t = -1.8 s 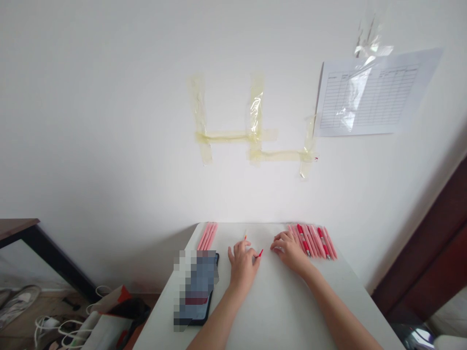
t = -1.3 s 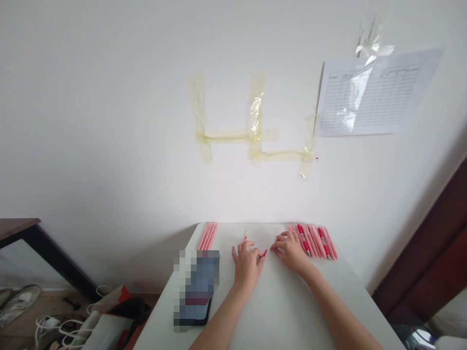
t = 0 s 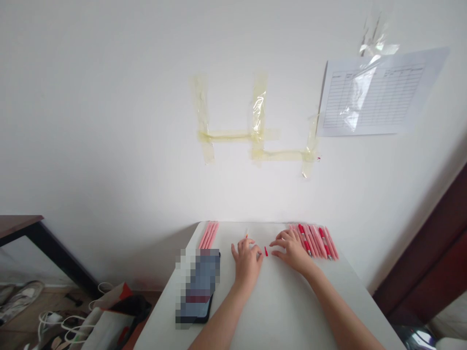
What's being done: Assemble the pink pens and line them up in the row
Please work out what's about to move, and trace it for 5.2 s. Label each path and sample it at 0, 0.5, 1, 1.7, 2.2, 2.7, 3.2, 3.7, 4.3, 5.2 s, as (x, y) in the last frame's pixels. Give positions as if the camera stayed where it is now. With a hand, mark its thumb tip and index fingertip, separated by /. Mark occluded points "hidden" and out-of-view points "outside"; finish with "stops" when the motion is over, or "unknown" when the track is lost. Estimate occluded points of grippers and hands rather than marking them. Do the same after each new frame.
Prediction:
red pen ink refill: (247, 236) (247, 236) (246, 238) (253, 240) (266, 248) (267, 248) (268, 245) (269, 244) stops
red pen grip section: hidden hidden (245, 245) (248, 245) (258, 250) (257, 249) (252, 246) (249, 244) (247, 242) (245, 247)
left hand: (260, 256)/(261, 256) (250, 252)/(251, 251) (245, 249)/(243, 246) (245, 250)/(246, 249) (254, 253)/(256, 251) (252, 252)/(254, 249) (246, 249)/(248, 247) (241, 248)/(245, 245) (240, 247)/(243, 244) (244, 248)/(243, 252)
right hand: (273, 252)/(269, 248) (270, 253)/(266, 253) (274, 251)/(271, 251) (275, 247)/(272, 246) (275, 246)/(270, 244) (275, 246)/(274, 247) (278, 243)/(277, 245) (280, 243)/(279, 244) stops

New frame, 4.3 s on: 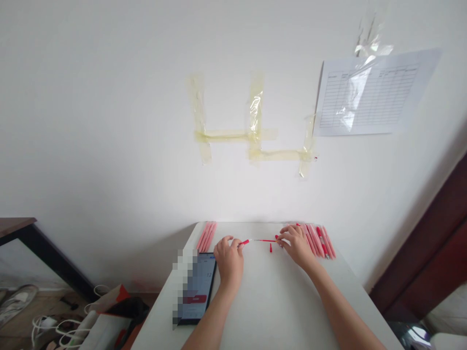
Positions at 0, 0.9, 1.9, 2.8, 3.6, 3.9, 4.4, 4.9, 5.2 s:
red pen ink refill: (267, 240) (268, 240) (265, 246) (267, 243) (267, 245) (265, 250) (260, 249) stops
small metal pen spring: (254, 240) (257, 239) (254, 247) (252, 252) hidden hidden hidden hidden hidden
left hand: (238, 247)/(241, 244) (242, 248)/(241, 251) (251, 253)/(252, 247) (250, 254)/(250, 256) (254, 254)/(253, 249) (257, 256)/(259, 254) (254, 255)/(256, 257) (256, 257)/(256, 263) (258, 258)/(257, 262)

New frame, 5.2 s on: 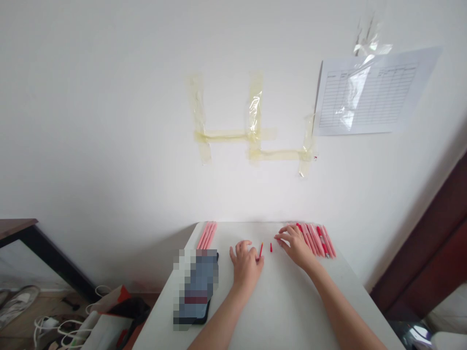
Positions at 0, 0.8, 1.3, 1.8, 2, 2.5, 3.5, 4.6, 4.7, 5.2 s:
left hand: (259, 258)/(258, 262) (259, 257)/(258, 261) (239, 245)/(240, 241) (238, 248)/(242, 245) (238, 248)/(242, 245) (238, 247)/(242, 247) (255, 253)/(258, 251) (260, 255)/(261, 254) (262, 256)/(263, 253) (264, 257)/(266, 257)
right hand: (280, 240)/(274, 239) (280, 240)/(276, 239) (290, 236)/(281, 235) (289, 241)/(283, 241) (288, 240)/(282, 242) (287, 240)/(281, 242) (275, 249)/(268, 249) (279, 246)/(272, 248) (278, 247)/(272, 249) (274, 250)/(270, 253)

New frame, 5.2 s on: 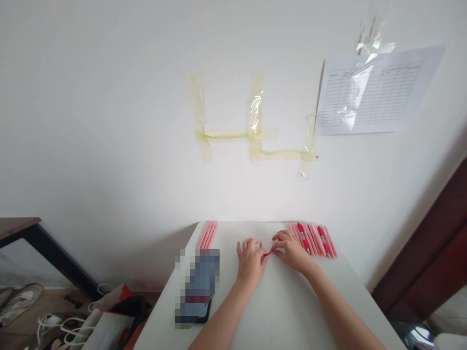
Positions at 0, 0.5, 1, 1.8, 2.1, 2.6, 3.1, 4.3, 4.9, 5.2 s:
small red pen plunger: (267, 254) (259, 246) (262, 249) (264, 252) (263, 250) (265, 251) (264, 251) (262, 249) stops
left hand: (265, 257)/(267, 257) (254, 248)/(258, 247) (256, 252)/(258, 252) (258, 253)/(261, 254) (257, 252)/(259, 253) stops
right hand: (276, 250)/(271, 253) (276, 250)/(273, 252) (275, 245)/(273, 248) (272, 249)/(270, 251) (273, 247)/(271, 250) (271, 249)/(269, 251) (269, 251)/(267, 251) (288, 243)/(277, 244) (280, 243)/(276, 244) (278, 243)/(275, 244)

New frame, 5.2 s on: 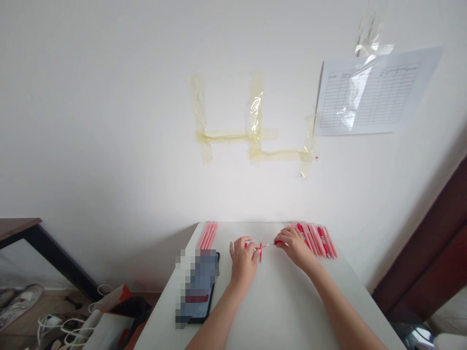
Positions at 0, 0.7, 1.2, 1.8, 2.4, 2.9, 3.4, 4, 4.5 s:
right hand: (278, 243)/(274, 244) (273, 247)/(268, 247) (272, 243)/(268, 243) (276, 240)/(273, 240) (279, 243)/(275, 244) (283, 244)/(274, 248) (272, 246)/(267, 244) (267, 253)/(260, 254) (266, 253)/(262, 259)

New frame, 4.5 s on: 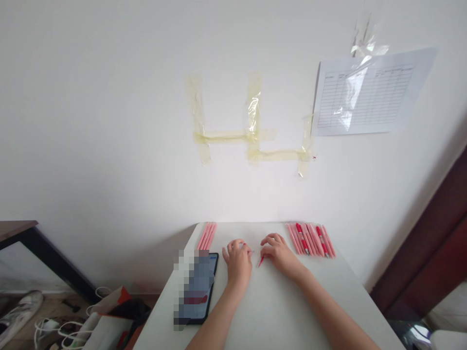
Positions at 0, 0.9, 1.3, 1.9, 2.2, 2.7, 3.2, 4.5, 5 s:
red pen ink refill: (262, 259) (263, 244) (261, 245) (261, 248) (262, 249) (267, 243) (270, 239) (268, 242) (263, 247)
red pen grip section: hidden hidden hidden hidden hidden (244, 248) (245, 245) (253, 246) (255, 248)
small metal pen spring: (250, 252) (251, 249) (252, 248) (254, 249) (255, 250) (261, 243) (265, 239) (262, 244) hidden
left hand: (247, 254)/(252, 253) (248, 251)/(252, 251) (248, 251)/(252, 251) (250, 252)/(254, 251) (251, 252)/(255, 251) (245, 250)/(244, 245) (241, 250)/(242, 249) (248, 250)/(252, 246) (251, 251)/(255, 249)
right hand: (265, 253)/(261, 259) (269, 241)/(266, 243) (268, 242)/(265, 245) (266, 247)/(262, 249) (267, 246)/(263, 250) (271, 242)/(268, 243) (276, 239)/(272, 240) (273, 241)/(270, 242) (267, 246)/(264, 246)

